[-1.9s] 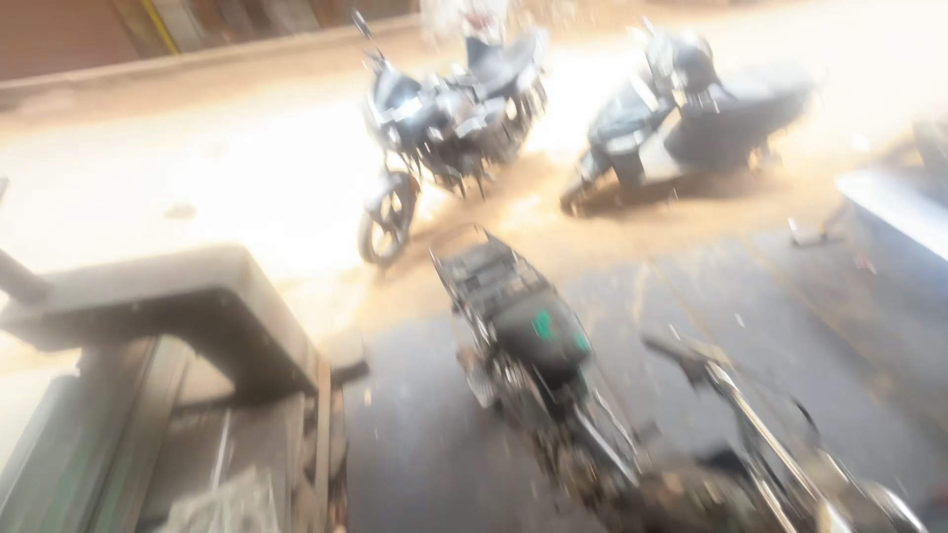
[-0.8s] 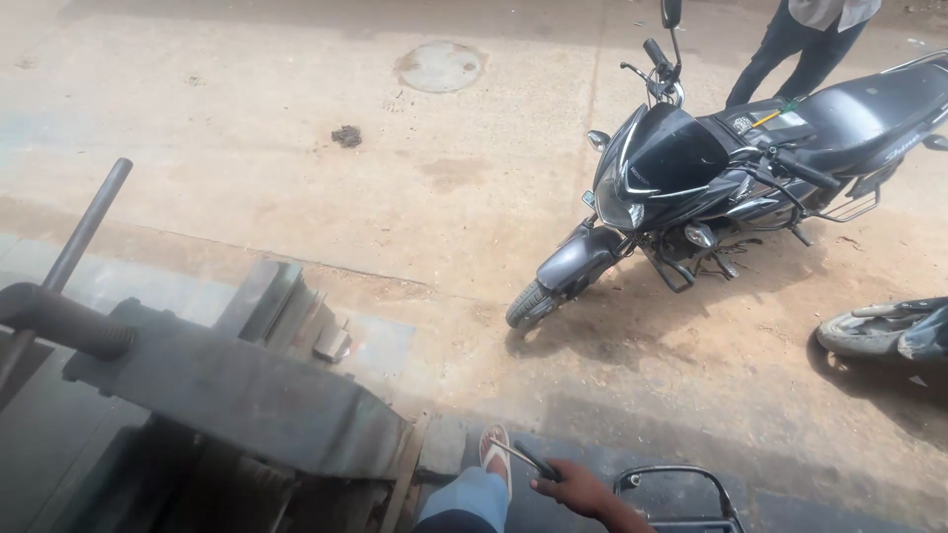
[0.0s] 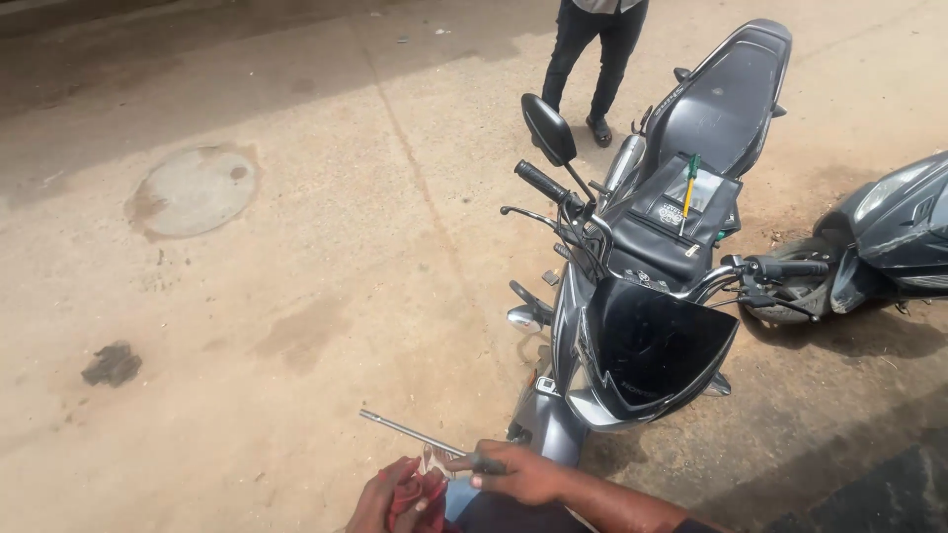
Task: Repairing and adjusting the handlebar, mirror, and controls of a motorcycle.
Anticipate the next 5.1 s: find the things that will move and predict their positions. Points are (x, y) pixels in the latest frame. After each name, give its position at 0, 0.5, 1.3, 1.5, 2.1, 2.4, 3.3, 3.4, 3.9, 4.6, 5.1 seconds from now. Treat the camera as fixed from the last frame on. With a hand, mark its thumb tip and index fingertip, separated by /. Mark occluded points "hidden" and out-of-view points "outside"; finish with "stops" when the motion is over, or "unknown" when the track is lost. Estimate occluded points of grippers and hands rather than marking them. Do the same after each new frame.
T-handle socket wrench: (430, 441) (461, 241) (440, 310) (465, 269) (546, 141) (611, 137) (653, 138) (656, 141) (644, 155) (629, 174) (630, 164)
red cloth rag: (419, 499) (341, 210) (707, 142) (734, 160) (712, 189) stops
left hand: (415, 492)/(412, 467) (358, 170)/(362, 177) (704, 93)/(732, 90) (746, 119)/(770, 126) (643, 145)/(642, 163) (609, 154)/(613, 185) (640, 72)/(638, 107) (643, 57)/(643, 90) (662, 99)/(665, 99) (668, 163)/(659, 161) (630, 112)/(651, 118)
right hand: (475, 472)/(456, 458) (465, 258)/(463, 256) (438, 299)/(440, 305) (427, 263)/(419, 264) (536, 100)/(533, 107) (620, 95)/(610, 122) (679, 95)/(676, 138) (681, 105)/(679, 145) (666, 129)/(656, 145) (658, 130)/(645, 136) (644, 126)/(639, 127)

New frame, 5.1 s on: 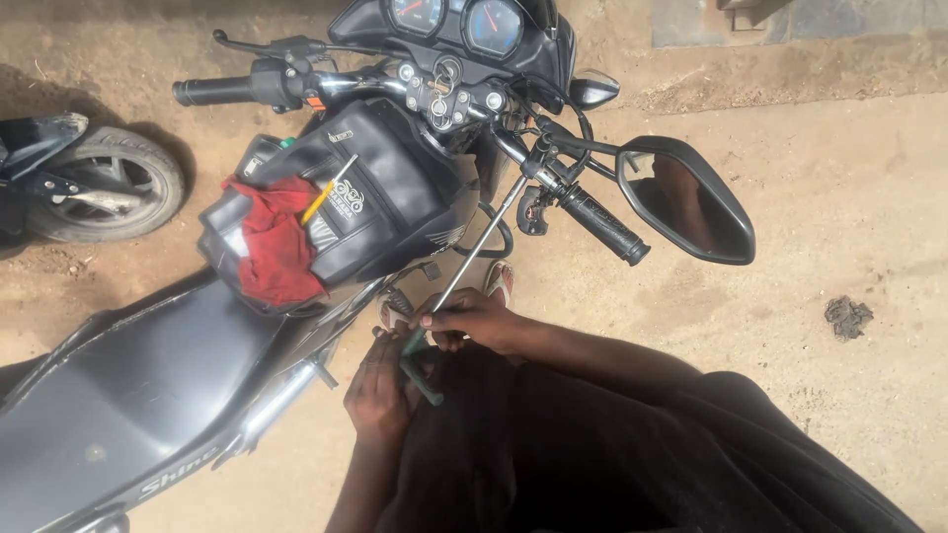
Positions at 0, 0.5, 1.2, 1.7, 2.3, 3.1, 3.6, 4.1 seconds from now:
T-handle socket wrench: (465, 266) (450, 244) (436, 274) (436, 274) (444, 283) (449, 311) (463, 394) (523, 266)
left hand: (425, 366)/(397, 340) (395, 318)/(400, 313) (434, 259)/(409, 236) (393, 266)/(382, 232) (386, 278)/(371, 244) (405, 283)/(384, 240) (505, 236)/(509, 204) (520, 220)/(530, 186)
right hand: (423, 321)/(418, 334) (435, 266)/(423, 276) (559, 284)/(552, 284) (498, 313)/(494, 315) (449, 319)/(450, 313) unknown

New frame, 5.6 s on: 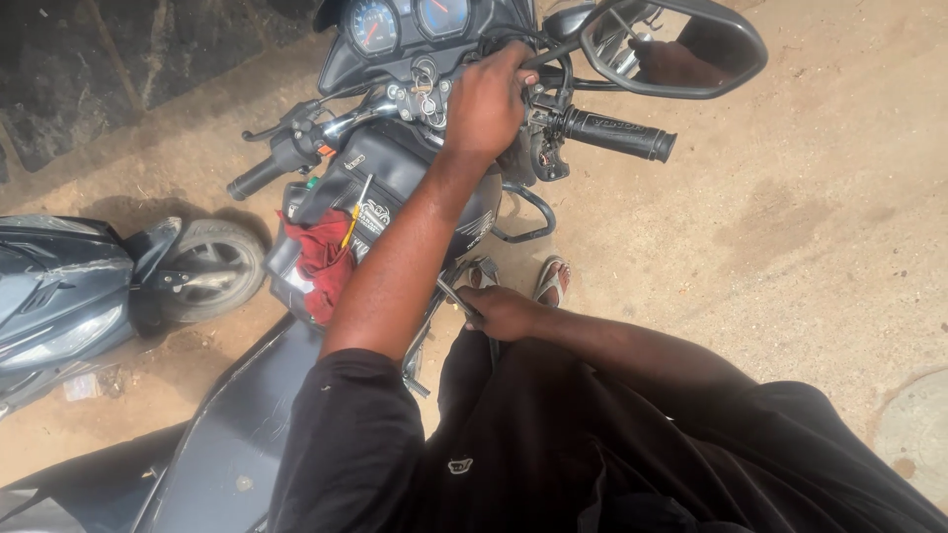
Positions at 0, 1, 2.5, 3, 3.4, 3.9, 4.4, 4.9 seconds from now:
T-handle socket wrench: (471, 311) (360, 254) stops
black rear-view mirror with stem: (674, 44) (616, 76) (641, 4) (623, 11) outside (660, 33) stops
black handlebar switch housing: (548, 152) (548, 152) (548, 152) (548, 152) (548, 152) (566, 152) (570, 168) (569, 168)
left hand: (520, 78)/(527, 64) (409, 212)/(377, 172) (541, 101)/(542, 120) (526, 85)/(530, 99) (531, 97)/(528, 119) (574, 127)/(579, 121) (562, 136)/(573, 125) (555, 135)/(566, 127)
right hand: (468, 327)/(462, 305) (358, 295)/(364, 280) (549, 60)/(548, 39) (560, 60)/(558, 47) (591, 56)/(588, 47) (585, 67)/(582, 26) (584, 83)/(569, 80) (583, 86)/(578, 82)

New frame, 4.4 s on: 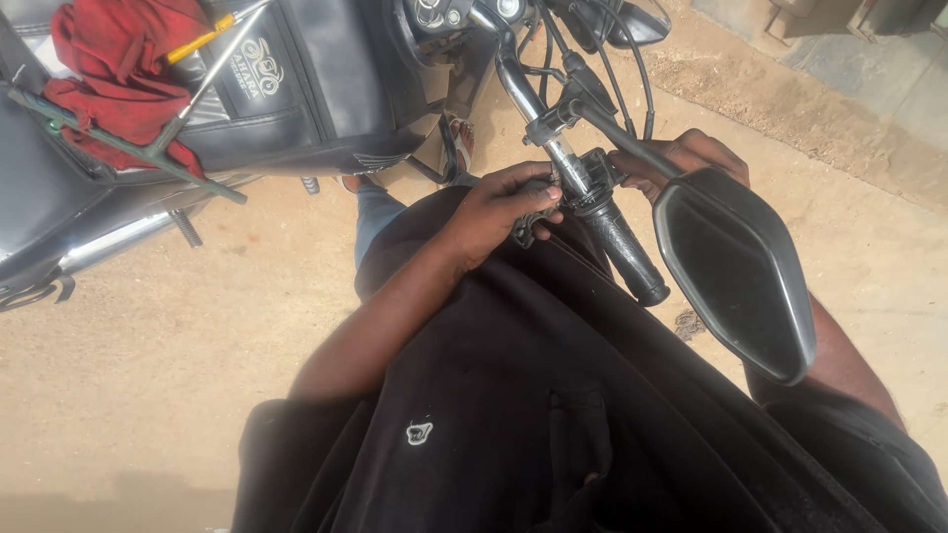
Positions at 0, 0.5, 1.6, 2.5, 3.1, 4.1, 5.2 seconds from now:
black throttle grip: (624, 253) (624, 253) (624, 253) (624, 253) (624, 253) (624, 253) (619, 234)
black handlebar switch housing: (533, 216) (532, 214) (536, 216) (528, 221) (543, 210) (544, 215) (571, 186)
left hand: (556, 193)/(569, 177) (550, 181)/(560, 171) (555, 204)/(566, 144) (552, 200)/(549, 164) (556, 187)/(564, 164) (560, 189)/(570, 163) (610, 171)/(606, 168)
right hand: (627, 189)/(617, 166) (617, 174)/(617, 167) (644, 163)/(638, 152) (647, 161)/(645, 152) (594, 189)/(610, 159) (627, 186)/(626, 160) (610, 269)/(625, 229)

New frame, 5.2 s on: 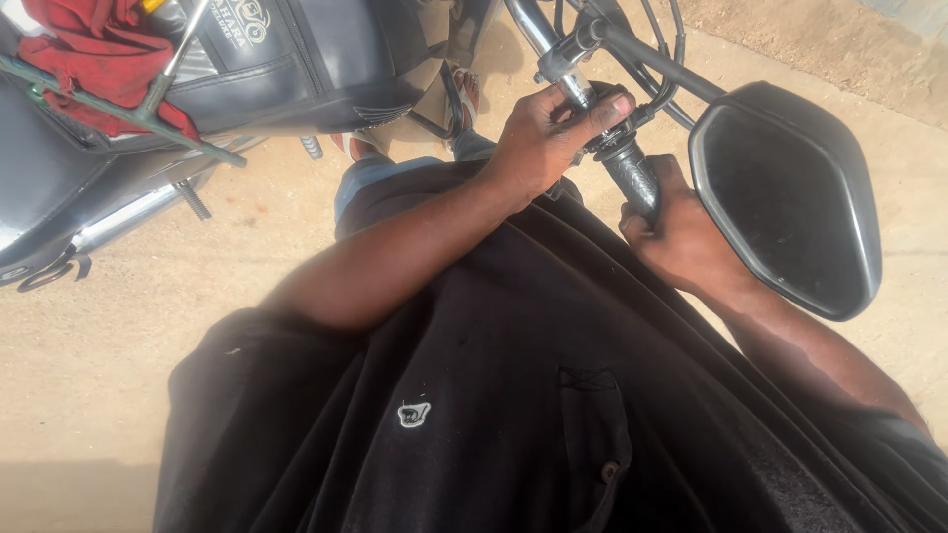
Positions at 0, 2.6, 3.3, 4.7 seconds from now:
black throttle grip: (634, 181) (652, 186) (635, 171) (688, 172)
black handlebar switch housing: (581, 130) (596, 138) (596, 138) (715, 143)
left hand: (624, 109)/(619, 107) (685, 171)/(680, 184) (655, 201)/(652, 183) (688, 193)/(695, 152)
right hand: (624, 219)/(641, 175) (768, 26)/outside (680, 117)/(670, 69) (821, 95)/(843, 56)

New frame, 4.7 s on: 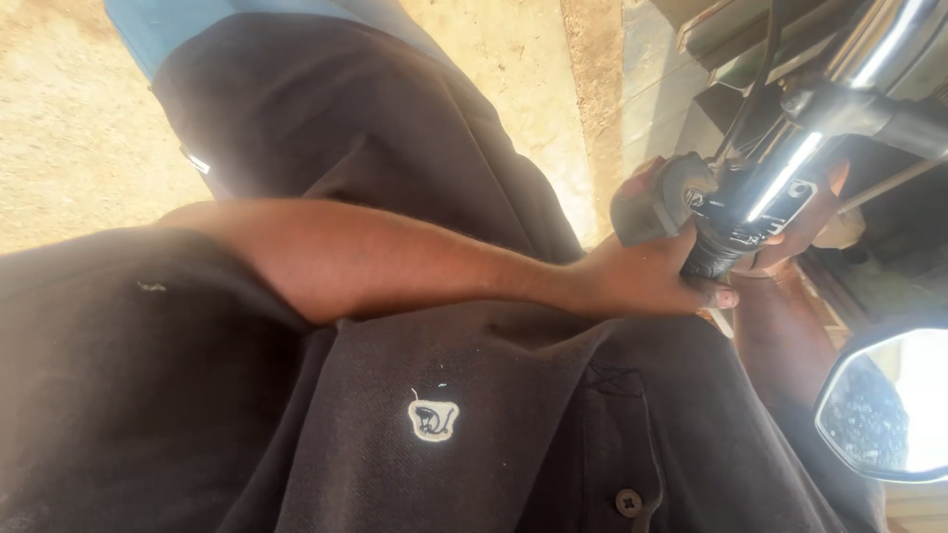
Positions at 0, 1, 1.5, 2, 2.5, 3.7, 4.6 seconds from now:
black throttle grip: (711, 264) (692, 286) (704, 273) (691, 291) (678, 287) (695, 317) (674, 321)
black handlebar switch housing: (661, 198) (657, 200) (689, 212) (691, 235) (676, 252) (668, 242) (654, 257)
left hand: (733, 305)/(709, 238) (718, 326)/(669, 281) (832, 274)/(759, 211) (839, 296)/(745, 242) (826, 298)/(722, 249) (823, 284)/(705, 254) (802, 301)/(733, 228)
right hand: (746, 215)/(767, 192) (680, 322)/(646, 281) (670, 313)/(695, 257) (673, 327)/(668, 264) (652, 324)/(685, 267) (692, 334)/(714, 278) (672, 308)/(739, 228)

